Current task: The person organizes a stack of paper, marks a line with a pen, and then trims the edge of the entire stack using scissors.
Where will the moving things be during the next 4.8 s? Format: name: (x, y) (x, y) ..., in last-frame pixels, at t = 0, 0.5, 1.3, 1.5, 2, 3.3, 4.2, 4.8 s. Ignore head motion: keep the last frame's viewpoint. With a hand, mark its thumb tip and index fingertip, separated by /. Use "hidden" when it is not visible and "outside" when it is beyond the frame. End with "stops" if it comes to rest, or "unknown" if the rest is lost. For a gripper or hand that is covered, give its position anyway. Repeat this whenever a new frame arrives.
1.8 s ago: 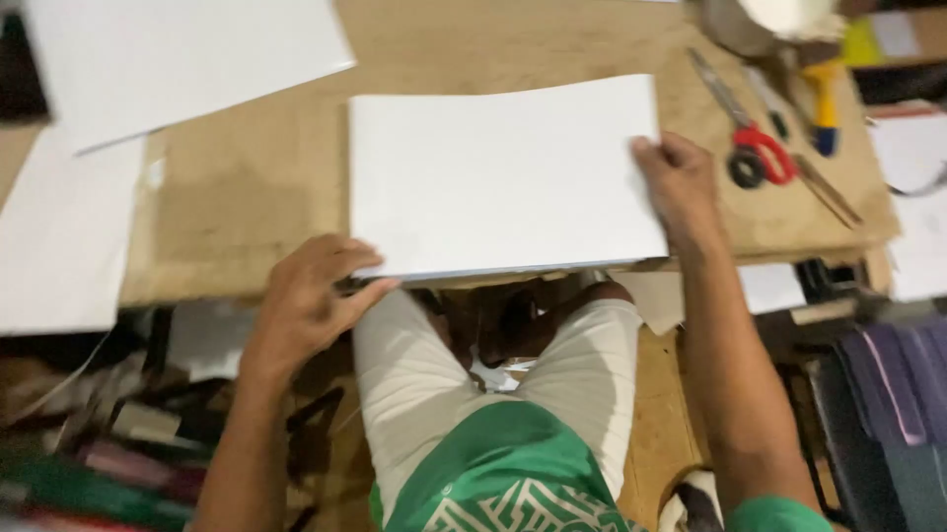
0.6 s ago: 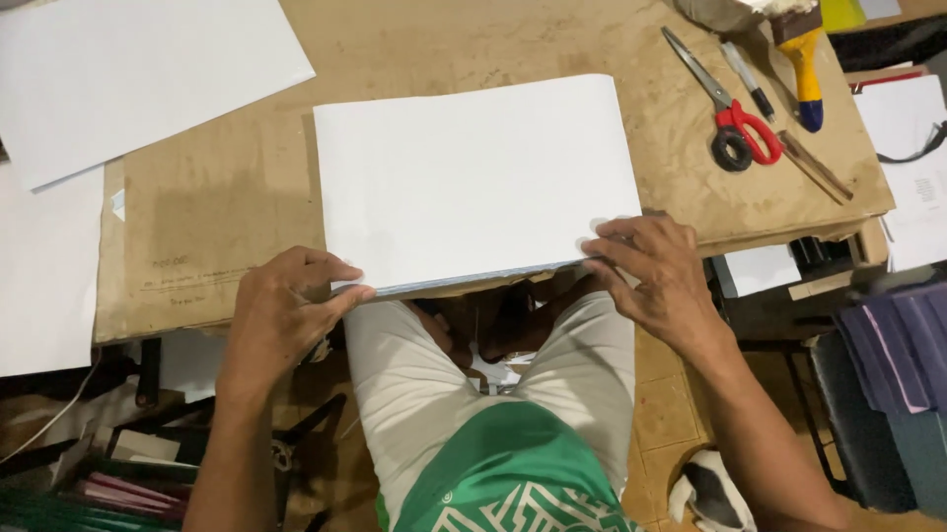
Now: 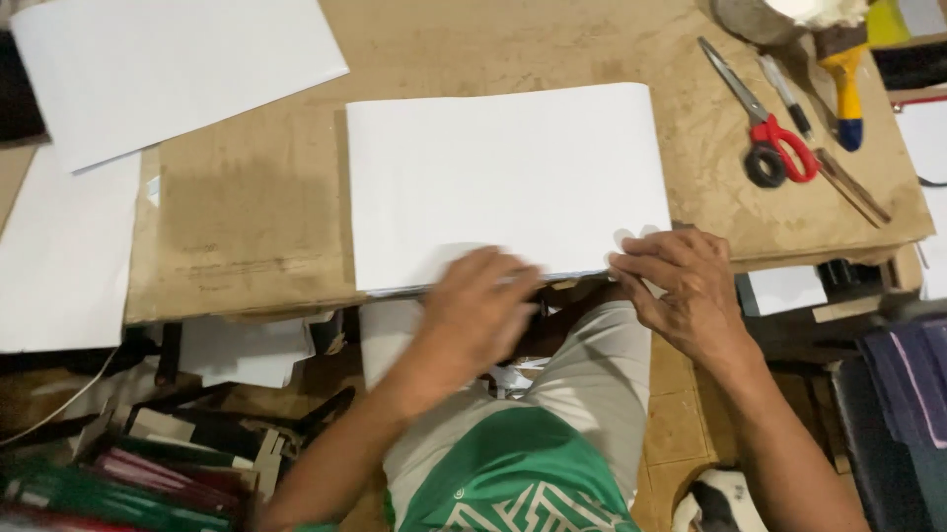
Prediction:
thick bound stack of white paper: (506, 189) (506, 185) (501, 190) (502, 184) (502, 185) (483, 174) (492, 179) (494, 174)
clear pen with black grip: (786, 95) (786, 95) (786, 95) (786, 95) (786, 95) (648, 94) (714, 120) (714, 120)
left hand: (525, 315)/(542, 282) (403, 301)/(424, 286) (450, 283)/(449, 278) (459, 293)/(452, 275) (446, 289)/(459, 271) (480, 290)/(468, 243) (447, 133)/(426, 93) (372, 179)/(352, 164)
right hand: (616, 276)/(611, 264) (618, 274)/(611, 263) (636, 272)/(624, 263) (812, 209)/(796, 204) (792, 105)/(795, 85) (635, 104)/(614, 140) (562, 151)/(577, 109) (613, 202)/(672, 157)

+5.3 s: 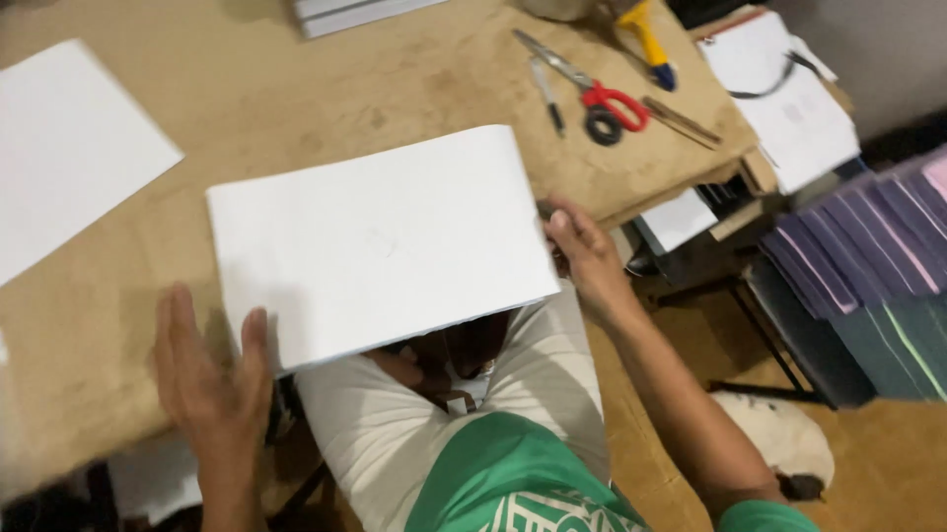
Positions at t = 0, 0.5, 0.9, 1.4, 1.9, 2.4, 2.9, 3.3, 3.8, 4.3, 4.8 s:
thick bound stack of white paper: (382, 245) (377, 251) (405, 293) (471, 176) (353, 160) (330, 210) (343, 234) (345, 231) (343, 229) (346, 234) (349, 260)
scissors with red and black handles: (590, 92) (590, 92) (590, 92) (590, 92) (590, 92) (590, 92) (590, 92) (590, 92) (590, 92) (587, 86) (605, 150)
left hand: (253, 314)/(179, 293) (437, 307)/(445, 288) (466, 354)/(484, 345) (491, 320)/(346, 171) (175, 295)/(99, 240) (224, 311)/(204, 313) (211, 373)/(159, 393) (298, 336)/(287, 322) (299, 326)/(287, 325) (410, 123)/(376, 134) (439, 154)/(418, 139)
right hand: (557, 218)/(548, 202) (508, 284)/(499, 277) (585, 401)/(529, 339) (524, 364)/(523, 330) (522, 218)/(550, 146) (424, 181)/(438, 161) (505, 168)/(509, 146) (333, 343)/(324, 317) (502, 268)/(488, 261) (615, 109)/(613, 96) (621, 196)/(627, 176)

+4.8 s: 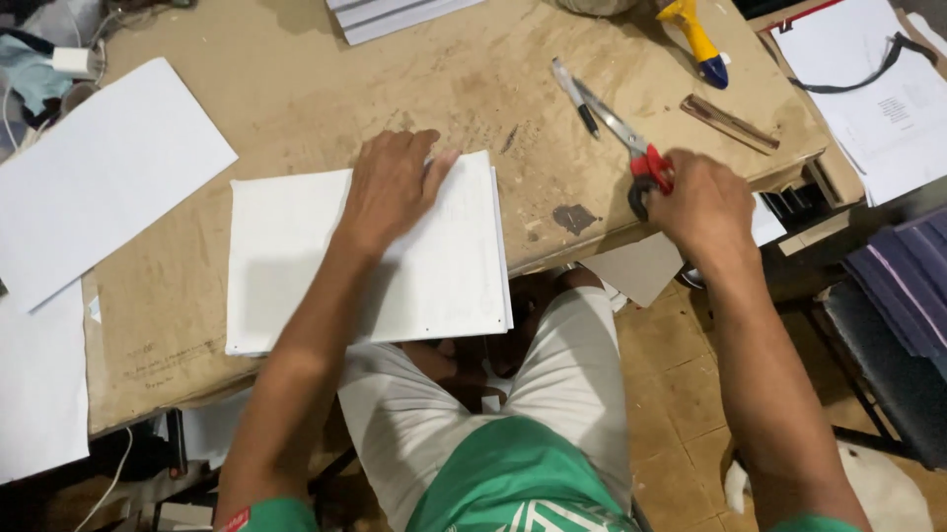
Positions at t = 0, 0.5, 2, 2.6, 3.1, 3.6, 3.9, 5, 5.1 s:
thick bound stack of white paper: (367, 254) (365, 254) (384, 266) (383, 267) (383, 269) (381, 269) (381, 269) (391, 306) (391, 308)
scissors with red and black handles: (639, 152) (638, 299) (536, 402) (535, 404) (536, 399) (533, 403) (539, 408) stops
left hand: (452, 156)/(435, 140) (446, 324)/(465, 317) (502, 331)/(497, 340) (502, 332)/(490, 333) (505, 333)/(490, 319) (503, 333)/(477, 310) (498, 341)/(466, 368) (454, 375)/(460, 381) (453, 375)/(462, 375)
right hand: (652, 204)/(662, 181) (616, 338)/(617, 328) (520, 437)/(526, 450) (517, 439)/(536, 452) (520, 434)/(523, 448) (520, 441)/(528, 450) (517, 440)/(535, 457) stops

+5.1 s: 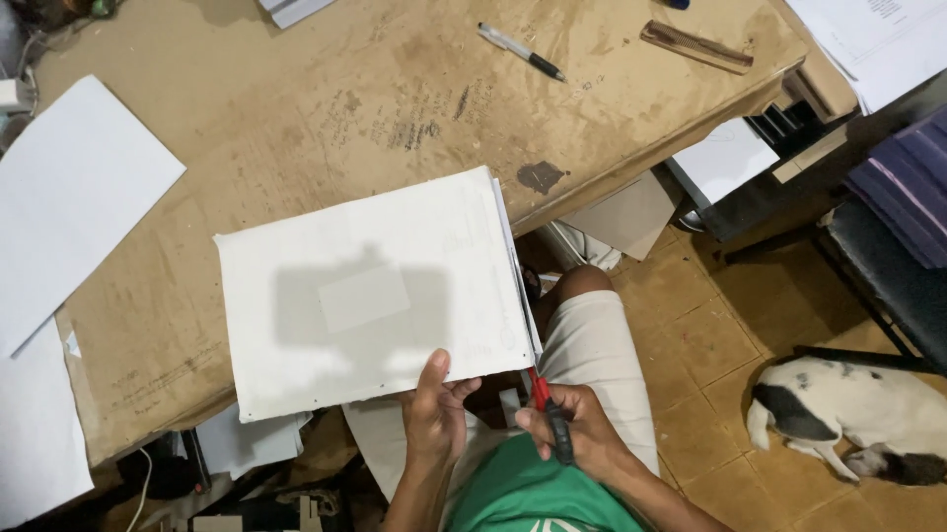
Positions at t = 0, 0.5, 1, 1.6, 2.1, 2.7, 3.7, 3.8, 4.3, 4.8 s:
thick bound stack of white paper: (371, 297) (371, 299) (371, 299) (372, 299) (374, 312) (374, 321) (376, 329) (375, 330) (382, 344) (381, 347)
left hand: (442, 355)/(453, 354) (443, 358)/(456, 354) (444, 358)/(457, 352) (444, 357)/(456, 357) (443, 376)/(454, 374) (441, 385)/(455, 383) (444, 395)/(455, 378) (443, 394)/(454, 380) (447, 415)/(441, 385) (445, 419)/(434, 387)
right hand: (518, 416)/(540, 427) (516, 411)/(537, 422) (535, 417)/(540, 415) (540, 428)/(558, 463) (530, 426)/(547, 439) (530, 419)/(543, 444) (522, 408)/(525, 407) (522, 405)/(528, 413) (515, 409)/(516, 397) (522, 402)/(523, 400)

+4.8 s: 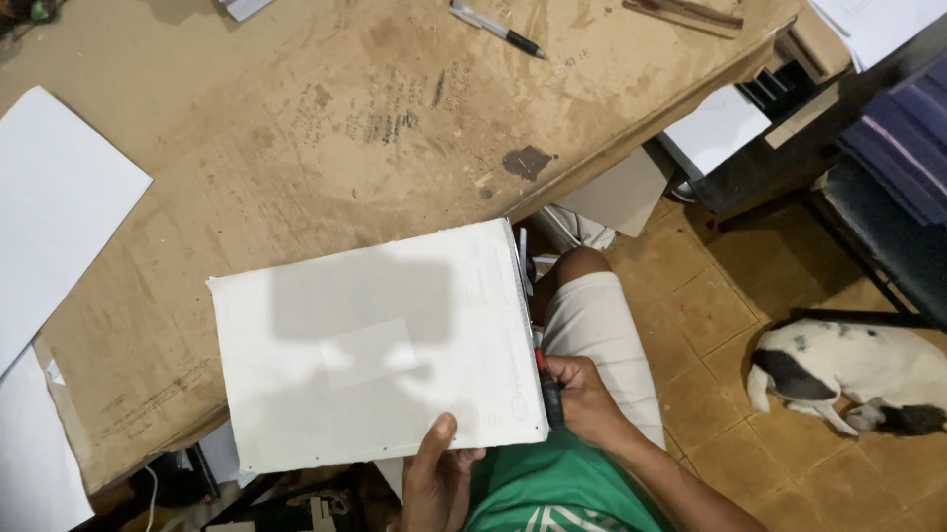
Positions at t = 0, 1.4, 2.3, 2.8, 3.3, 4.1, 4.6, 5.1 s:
thick bound stack of white paper: (376, 352) (380, 235) (333, 243) (327, 243) (329, 241) (329, 243) (333, 240) (361, 293)
scissors with red and black handles: (540, 359) (583, 284) (543, 372) (510, 381) (507, 381) (512, 379) (515, 385) (527, 391)
left hand: (446, 420)/(433, 387) (343, 326)/(360, 319) (411, 337)/(423, 326) (430, 328)/(442, 327) (432, 328)/(446, 324) (435, 329)/(438, 317) (384, 352)/(394, 349) (416, 406)/(439, 397)
right hand: (523, 395)/(524, 393) (522, 297)/(547, 303) (539, 419)/(549, 421) (516, 421)/(520, 431) (503, 421)/(515, 433) (502, 419)/(526, 430) (514, 427)/(538, 438) (530, 428)/(535, 430)

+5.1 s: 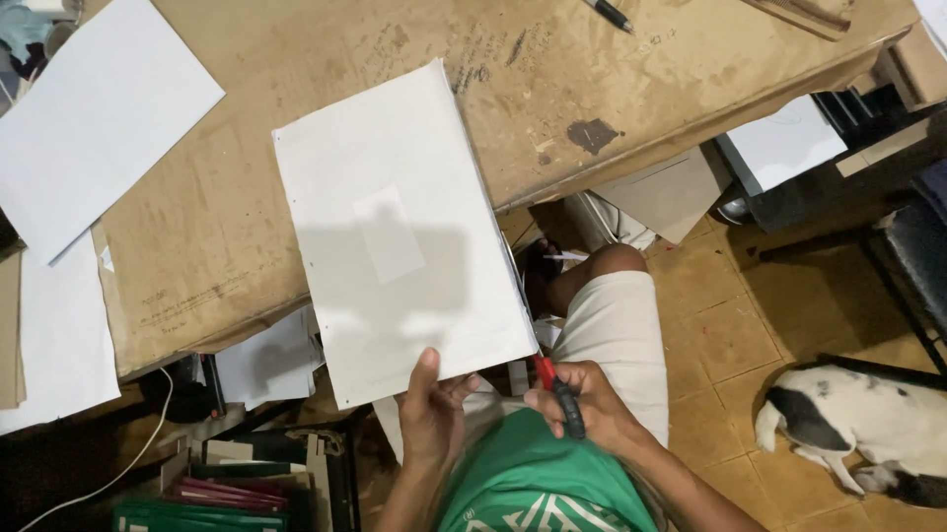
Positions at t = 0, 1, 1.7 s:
thick bound stack of white paper: (400, 236) (407, 267) (406, 273)
left hand: (434, 354)/(456, 353) (433, 387)/(431, 358) (433, 397)/(453, 380)

